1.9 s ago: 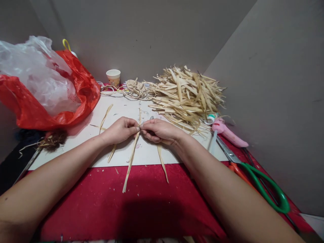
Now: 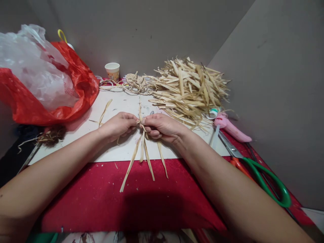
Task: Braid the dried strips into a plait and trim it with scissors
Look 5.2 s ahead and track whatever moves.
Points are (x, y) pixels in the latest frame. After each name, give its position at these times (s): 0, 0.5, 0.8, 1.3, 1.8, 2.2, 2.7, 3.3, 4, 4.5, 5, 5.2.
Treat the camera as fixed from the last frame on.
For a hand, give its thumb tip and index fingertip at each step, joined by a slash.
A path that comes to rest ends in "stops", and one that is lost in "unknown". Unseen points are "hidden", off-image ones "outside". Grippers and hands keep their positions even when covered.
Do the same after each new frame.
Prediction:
left hand: (139, 126)/(139, 127) (140, 125)/(135, 129) (139, 125)/(137, 129) (138, 125)/(133, 129) (140, 125)/(138, 128) (141, 124)/(136, 127) (141, 124)/(138, 129) (135, 123)/(138, 127) (149, 135)/(146, 139) (142, 128)/(141, 130) (141, 128)/(138, 132) (142, 128)/(136, 131)
right hand: (140, 124)/(147, 128) (140, 128)/(146, 132) (141, 129)/(145, 134) (139, 133)/(142, 139) (133, 143)/(138, 150) (145, 112)/(145, 119) (139, 122)/(145, 129) (141, 125)/(142, 129) (141, 125)/(150, 128) (139, 127)/(142, 131) (139, 131)/(141, 135) (140, 132)/(143, 136)

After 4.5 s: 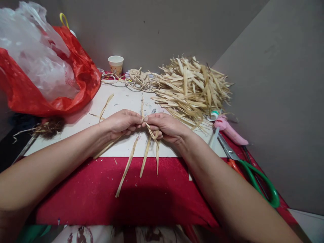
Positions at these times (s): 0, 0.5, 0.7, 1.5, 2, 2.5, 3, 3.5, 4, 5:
long dried strip: (128, 166) (128, 166) (128, 166) (128, 166) (128, 166) (128, 166) (134, 165) (151, 148) (162, 134) (168, 124)
left hand: (145, 125)/(144, 127) (143, 125)/(140, 129) (144, 125)/(138, 128) (141, 124)/(139, 124) (140, 121)/(138, 121) (139, 120)/(137, 121) (140, 121)/(136, 121) (140, 121)/(137, 122) stops
right hand: (141, 123)/(144, 127) (141, 127)/(143, 132) (141, 129)/(145, 132) (138, 134)/(140, 140) (143, 127)/(145, 137) (138, 156)/(143, 158) (141, 162)/(148, 166) (160, 144)/(158, 142) (166, 141)/(161, 134) (214, 85)/(210, 86)

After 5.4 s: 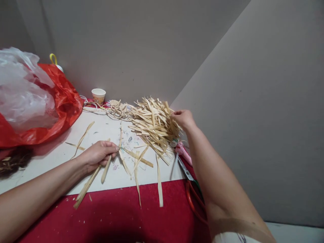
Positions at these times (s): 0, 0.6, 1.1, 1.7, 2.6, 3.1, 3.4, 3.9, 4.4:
tan dried strip: (169, 115) (170, 130) (160, 133) (167, 141) (127, 203) (122, 203) (106, 196) (104, 193) (104, 193)
right hand: (170, 118)/(171, 118) (168, 123)/(167, 117) (163, 134)/(156, 132) (168, 124)/(167, 130) (120, 168)/(119, 179) (115, 169)/(114, 180) (134, 150)/(135, 150) (120, 153)/(125, 158) (118, 156)/(121, 161)

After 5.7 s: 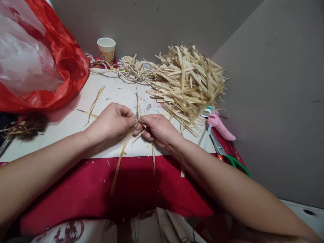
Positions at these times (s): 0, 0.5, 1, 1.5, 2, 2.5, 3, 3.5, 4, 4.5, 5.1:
tan dried strip: (120, 159) (122, 160) (123, 161) (132, 159) (120, 162) (129, 160) (130, 160) (125, 162) (118, 159) (107, 156) (103, 157)
left hand: (137, 122)/(137, 130) (134, 145)/(141, 137) (143, 123)/(143, 113) (135, 124)/(140, 130) (143, 123)/(140, 129) (140, 124)/(138, 128) (140, 123)/(135, 129) (141, 123)/(133, 131) (141, 122)/(140, 127) (141, 122)/(139, 126) (140, 127)/(138, 132)
right hand: (140, 122)/(140, 128) (140, 123)/(139, 126) (143, 125)/(145, 128) (141, 124)/(143, 129) (142, 123)/(142, 131) (143, 124)/(146, 134) (145, 123)/(150, 133) (142, 129)/(141, 139) (146, 140)/(150, 151) (148, 118)/(146, 125) (138, 123)/(146, 129)

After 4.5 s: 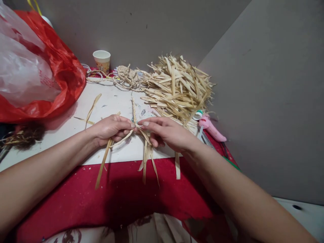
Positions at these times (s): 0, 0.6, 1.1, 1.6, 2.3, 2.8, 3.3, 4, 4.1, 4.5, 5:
tan dried strip: (104, 162) (100, 163) (125, 159) (132, 178) (125, 172) (124, 174) (125, 174) (126, 178) (126, 176) (127, 180) (116, 166)
left hand: (136, 128)/(134, 131) (135, 132)/(134, 137) (134, 130)/(131, 135) (132, 149)/(136, 144) (136, 132)/(137, 137) (132, 130)/(132, 137) (136, 129)/(133, 134) (135, 130)/(130, 136) (136, 130)/(132, 136) (138, 129)/(135, 134) (136, 128)/(135, 132)
right hand: (142, 124)/(140, 131) (133, 129)/(141, 134) (135, 128)/(143, 132) (135, 128)/(138, 134) (135, 129)/(139, 134) (135, 131)/(137, 136) (135, 133)/(135, 138) (129, 140)/(130, 148) (128, 141)/(130, 151) (128, 149)/(133, 163) (178, 133)/(176, 143)

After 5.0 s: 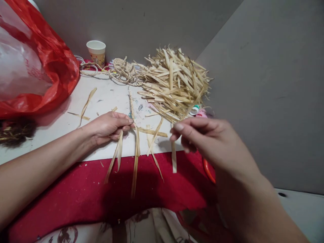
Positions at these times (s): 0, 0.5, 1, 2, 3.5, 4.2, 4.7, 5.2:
tan dried strip: (112, 162) (112, 159) (116, 159) (118, 161) (120, 164) stops
pale flat dried strip: (174, 152) (174, 152) (187, 156) (184, 133) (189, 146) stops
bent dried strip: hidden hidden hidden hidden (169, 103) (181, 100) (176, 116) (187, 112)
right hand: (175, 127)/(174, 137) (198, 109)/(201, 117) (182, 128)/(184, 133) (173, 131)/(166, 131) (171, 105)/(172, 109) (184, 100)/(182, 98) (177, 111)/(176, 104) (189, 111)/(188, 100)

